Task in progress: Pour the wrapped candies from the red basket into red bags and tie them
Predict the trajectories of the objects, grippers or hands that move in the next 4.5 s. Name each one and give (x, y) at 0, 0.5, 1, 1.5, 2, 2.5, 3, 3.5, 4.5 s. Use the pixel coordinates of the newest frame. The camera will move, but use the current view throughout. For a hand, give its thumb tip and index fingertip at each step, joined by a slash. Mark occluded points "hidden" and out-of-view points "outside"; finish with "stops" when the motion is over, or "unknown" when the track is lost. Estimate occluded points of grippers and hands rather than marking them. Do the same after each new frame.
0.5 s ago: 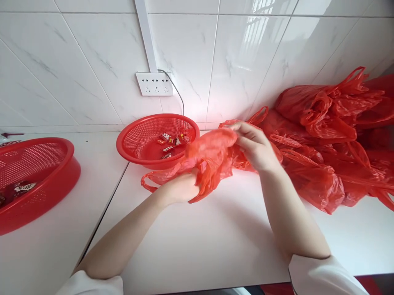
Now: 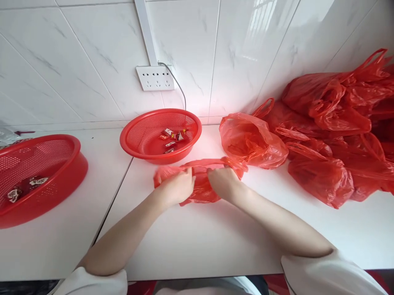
red perforated basket: (161, 135) (161, 135) (161, 135) (158, 134) (169, 128) (174, 126) stops
red plastic bag: (201, 180) (194, 190) (191, 192) (190, 202) stops
gold, red and white candy packet: hidden hidden hidden (176, 134) (176, 134) (193, 148) (194, 152) (188, 153) (189, 152)
left hand: (191, 184)/(190, 185) (183, 194)/(192, 189) (178, 202)/(182, 177) (164, 160)/(169, 154) (170, 179)/(173, 177) (174, 180)/(181, 177) stops
right hand: (216, 181)/(211, 179) (207, 187)/(201, 179) (209, 202)/(203, 173) (199, 146)/(196, 148) (200, 151)/(200, 153) (199, 152)/(199, 141) (194, 157)/(196, 153) (192, 158)/(191, 156) (191, 148)/(191, 154)

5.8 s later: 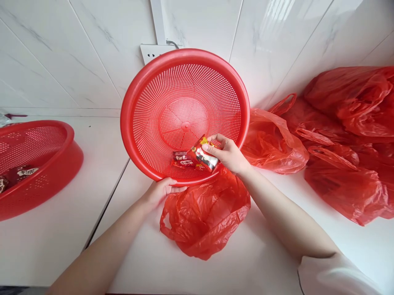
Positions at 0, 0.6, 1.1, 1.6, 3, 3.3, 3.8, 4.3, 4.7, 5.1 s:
gold, red and white candy packet: (205, 154) (212, 213) stops
red candy with yellow lettering: (199, 166) (200, 167) (199, 157) (201, 201) stops
small orange-red candy: (170, 152) (170, 152) (170, 152) (170, 152) (170, 152) (191, 172) (194, 172) (193, 162) (191, 168) (196, 214)
right hand: (204, 149)/(205, 144) (202, 170)/(197, 165) (203, 162)/(194, 149) (195, 175)/(190, 172) (200, 170)/(192, 160) (195, 175)/(186, 168) (197, 175)/(194, 172) (195, 165)/(192, 159) (195, 176)/(192, 170) (195, 175)/(193, 174)

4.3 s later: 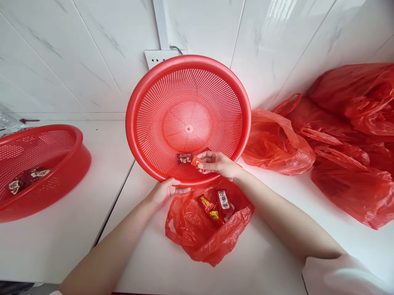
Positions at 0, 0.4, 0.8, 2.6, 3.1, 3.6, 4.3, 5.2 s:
red perforated basket: (188, 120) (186, 121) (183, 123) (183, 123) (183, 120) (188, 122) (192, 125) (180, 119)
small orange-red candy: (197, 163) (195, 169) (201, 215) (201, 215) (201, 215) (201, 215) (201, 215) hidden
dark red candy with white pattern: (185, 159) (185, 159) (185, 159) (185, 159) (185, 159) (185, 159) (194, 163) (205, 215)
left hand: (182, 182)/(190, 177) (181, 181)/(189, 177) (180, 181)/(190, 179) (179, 179)/(189, 178) (181, 177)/(189, 180) (181, 181)/(187, 179) (183, 183)/(192, 181) (160, 172)/(169, 164)
right hand: (199, 166)/(196, 160) (199, 177)/(196, 171) (199, 176)/(197, 175) (210, 172)/(195, 168) unknown

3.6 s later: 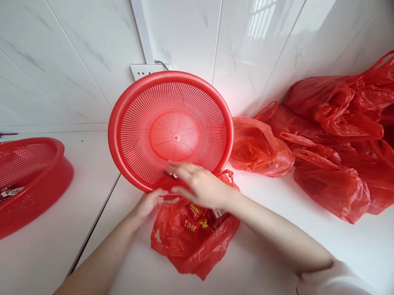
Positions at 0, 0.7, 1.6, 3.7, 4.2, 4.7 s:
red perforated basket: (171, 134) (176, 136) (161, 132) outside outside outside
red perforated basket: (29, 184) (29, 184) (29, 184) hidden hidden (150, 148)
dark red candy with white pattern: (172, 173) (182, 172) (193, 226) hidden hidden hidden
left hand: (169, 192)/(175, 189) (171, 194)/(181, 191) (146, 184)/(155, 175) unknown
right hand: (175, 186)/(165, 167) (184, 170)/(184, 167) (210, 160)/(208, 148) (63, 227)/(68, 208) (43, 204)/(78, 166) (135, 235)/(118, 236)

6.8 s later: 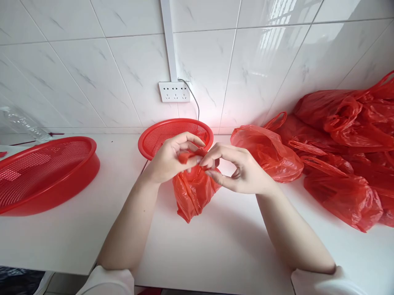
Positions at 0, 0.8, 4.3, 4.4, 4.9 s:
red plastic bag: (195, 187) (197, 174) hidden hidden hidden
red plastic bag: hidden hidden (236, 156) (222, 156) (216, 176)
left hand: (203, 159)/(205, 150) (187, 149)/(195, 148) (224, 169)/(218, 137) (231, 175)/(222, 135) (185, 170)/(187, 174)
right hand: (212, 172)/(205, 165) (217, 142)/(216, 139) (249, 146)/(236, 145) (236, 166)/(221, 147) (245, 157)/(241, 158)

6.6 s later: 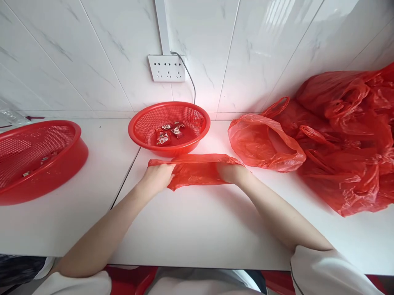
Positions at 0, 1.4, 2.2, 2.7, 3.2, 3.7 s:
red perforated basket: (169, 128) (169, 128) (168, 125) (166, 124) (187, 117) (171, 110)
red plastic bag: (196, 170) (191, 180) (198, 174) stops
dark red candy with white pattern: hidden hidden hidden (182, 145) (201, 153) (203, 150)
left hand: (174, 172)/(177, 168) (181, 182)/(184, 168) (165, 152)/(175, 153) (175, 165)/(179, 162) (186, 174)/(194, 166) (178, 166)/(184, 163)
right hand: (205, 169)/(204, 171) (204, 182)/(197, 160) (204, 153)/(202, 157) (205, 148)/(201, 152) (200, 159)/(201, 149) (214, 152)/(206, 147)

